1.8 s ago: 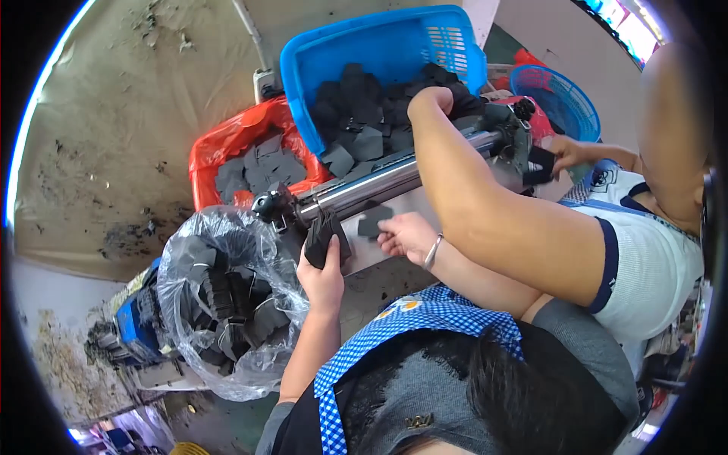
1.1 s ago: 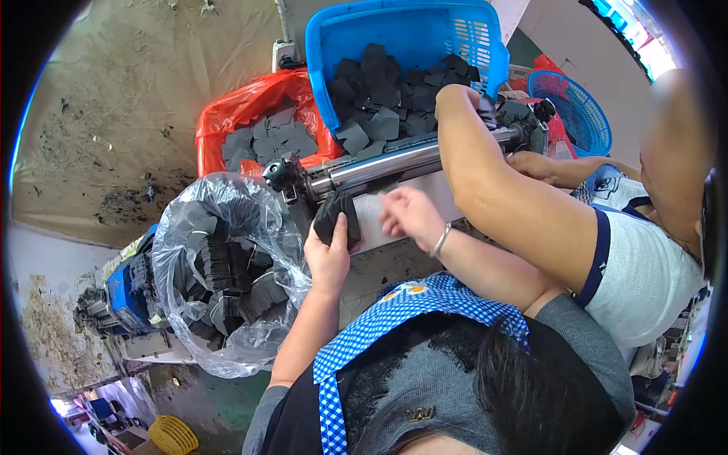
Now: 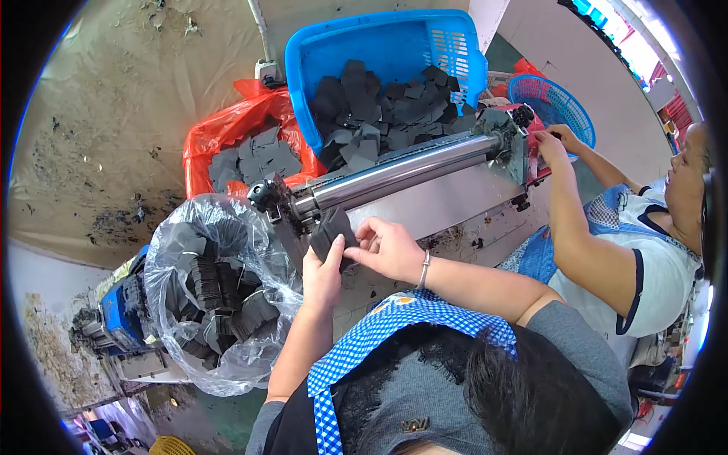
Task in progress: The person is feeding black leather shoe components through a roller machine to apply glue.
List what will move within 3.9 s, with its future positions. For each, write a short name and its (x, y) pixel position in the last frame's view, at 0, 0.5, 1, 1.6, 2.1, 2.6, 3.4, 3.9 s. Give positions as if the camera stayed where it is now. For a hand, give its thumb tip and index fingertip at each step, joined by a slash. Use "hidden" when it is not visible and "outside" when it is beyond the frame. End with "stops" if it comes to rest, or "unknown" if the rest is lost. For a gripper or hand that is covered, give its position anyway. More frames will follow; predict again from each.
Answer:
stack of black leather pieces: (332, 233) (327, 238) (319, 237) (334, 241) (310, 241) (315, 247) (320, 242) (313, 241)
left hand: (336, 237)/(338, 229) (341, 244)/(333, 233) (329, 244)/(325, 233) (349, 246)/(346, 237) (326, 253)/(310, 238) (332, 253)/(317, 239) (333, 251)/(315, 234) (330, 244)/(315, 235)
right hand: (351, 252)/(364, 241) (350, 258)/(360, 245) (371, 218)/(370, 222) (365, 253)/(371, 253) (345, 249)/(351, 243) (352, 248)/(352, 254) (378, 215)/(373, 222) (374, 217)/(371, 223)

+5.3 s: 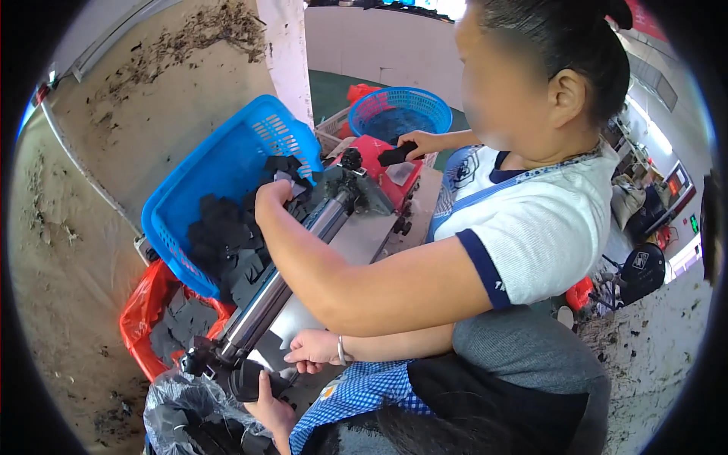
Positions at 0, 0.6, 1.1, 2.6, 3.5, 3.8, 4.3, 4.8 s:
stack of black leather pieces: (253, 380) (267, 374) (268, 373) (267, 373) (266, 369) (266, 367) (263, 371) (274, 368)
left hand: (264, 375)/(254, 369) (279, 369)/(273, 362) (275, 376)/(267, 367) (278, 371)/(276, 366) (276, 366)/(276, 367) (275, 366)/(269, 364) (275, 371)/(272, 367) (279, 366)/(279, 365)
right hand: (285, 356)/(297, 363) (295, 378)/(283, 360) (290, 351)/(291, 350) (290, 373)/(290, 372) (290, 366)/(298, 369) (285, 342)/(286, 345) (291, 330)/(294, 339) (291, 356)/(299, 364)

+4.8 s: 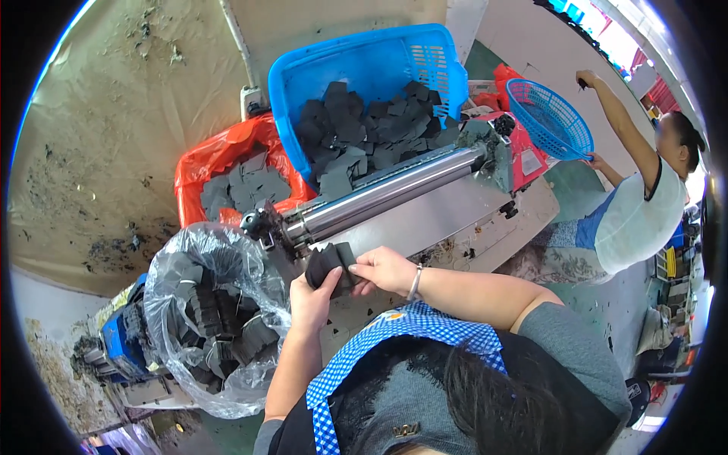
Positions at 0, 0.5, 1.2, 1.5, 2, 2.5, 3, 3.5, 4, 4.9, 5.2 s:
stack of black leather pieces: (328, 267) (322, 263) (323, 262) (319, 258) (313, 262) (324, 263) (327, 255) (327, 260) (337, 261) hidden hidden
left hand: (336, 267)/(335, 267) (332, 263)/(330, 257) (336, 260)/(333, 255) (332, 259)/(327, 254) (330, 259)/(322, 249) (324, 260)/(325, 258) (340, 264)/(335, 267) (330, 267)/(328, 279) (335, 266)/(333, 270) (330, 307)/(321, 308) (327, 322)/(321, 325)
right hand: (352, 264)/(353, 276) (355, 254)/(355, 266) (343, 267)/(347, 272) (355, 249)/(356, 255) (354, 248)/(355, 258) (355, 252)/(355, 251) (348, 276)/(342, 262) (350, 261)/(345, 261) (355, 259)/(352, 268) (337, 157)/(360, 149) (335, 180)/(354, 160)

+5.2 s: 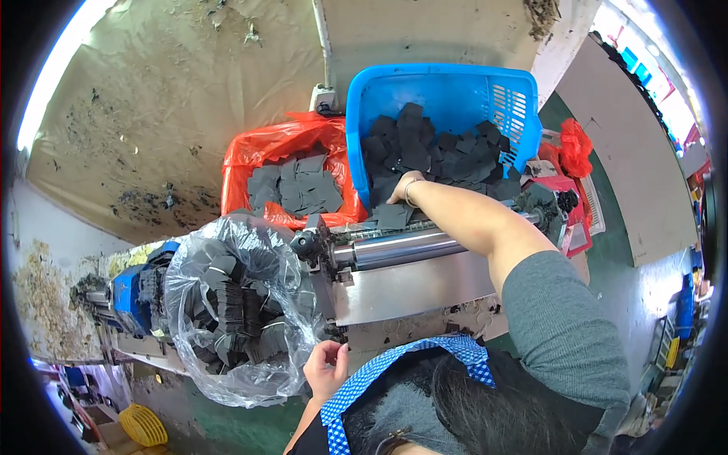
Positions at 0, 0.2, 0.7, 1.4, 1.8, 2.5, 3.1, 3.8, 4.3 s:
handful of loose black leather pieces: (392, 207) (401, 183) (427, 141) (427, 141) (427, 141) (427, 141) (427, 141) (427, 141) hidden
left hand: (347, 346)/(340, 347) (345, 350)/(338, 351) (357, 342)/(350, 343) (428, 331)/(423, 331) (457, 236)/(448, 222) (518, 201)/(501, 213) (438, 205)/(424, 211) (469, 208)/(456, 222) (520, 198)/(513, 192)
right hand: (388, 203)/(410, 185) (400, 163)/(415, 159) (511, 190)/(512, 185) (525, 276)/(529, 281) (519, 274)/(526, 275) (521, 277)/(531, 277) (528, 284)/(535, 280) (521, 282)/(526, 281) (535, 283)/(550, 268)

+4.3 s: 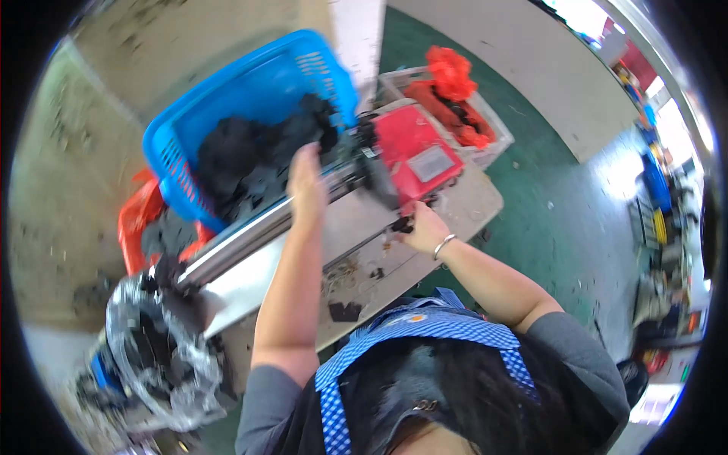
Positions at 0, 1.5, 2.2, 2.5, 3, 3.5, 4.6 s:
small banded bundle of black pieces: hidden (450, 145) (440, 142) (439, 137) (450, 148) (468, 166) (477, 187)
left hand: (318, 158)/(321, 154) (482, 192)/(482, 197) (480, 216)/(475, 219) (479, 232)/(472, 234) (480, 188)/(477, 189) (468, 153)/(461, 160) (491, 179)/(466, 182)
right hand: (405, 233)/(419, 210) (452, 133)/(450, 138) (433, 147)/(436, 139) (430, 147)/(429, 137) (450, 133)/(449, 141) (485, 137)/(479, 132) (458, 128)/(450, 125)

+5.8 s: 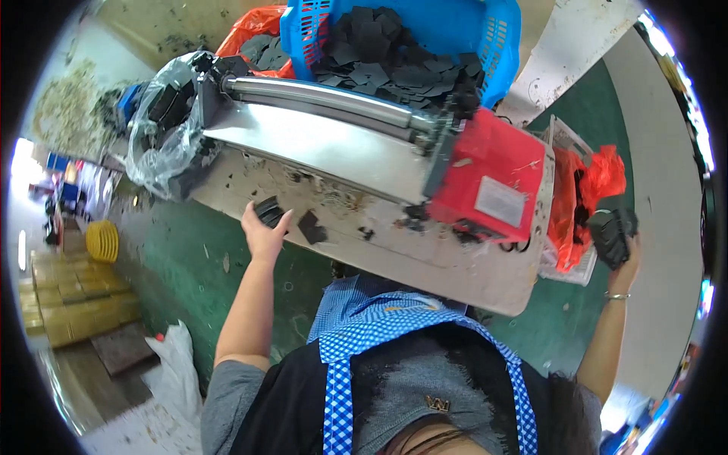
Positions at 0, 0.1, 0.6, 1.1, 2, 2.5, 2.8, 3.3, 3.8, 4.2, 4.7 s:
small banded bundle of black pieces: (268, 212) (265, 191) (254, 185) stops
thick banded bundle of black pieces: (610, 231) (552, 259) (291, 229) (285, 214) (252, 260) (300, 205) (365, 162) (347, 170) (308, 252) (318, 231) (275, 258)
banded bundle of black pieces: (613, 254) (564, 288) (345, 261) hidden hidden (293, 269) (293, 269) (293, 273) (250, 244) (255, 203) (255, 203)
left hand: (289, 215)/(251, 203) (283, 198)/(247, 183) (297, 248)/(288, 206) (298, 231)/(281, 202) (291, 280)/(268, 241) (296, 298)/(286, 305) (311, 274)/(295, 279) (306, 270)/(294, 280) (283, 261)/(255, 243) (303, 223)/(285, 203) (292, 264)/(289, 221)
right hand: (628, 241)/(632, 228) (585, 267)/(585, 250) (326, 246)/(332, 229) (303, 228)/(317, 199) (278, 269)/(270, 232) (309, 220)/(303, 180) (367, 198)/(368, 175) (355, 211)/(353, 186) (329, 274)/(341, 223) (333, 249)/(348, 197) (308, 278)/(307, 224)

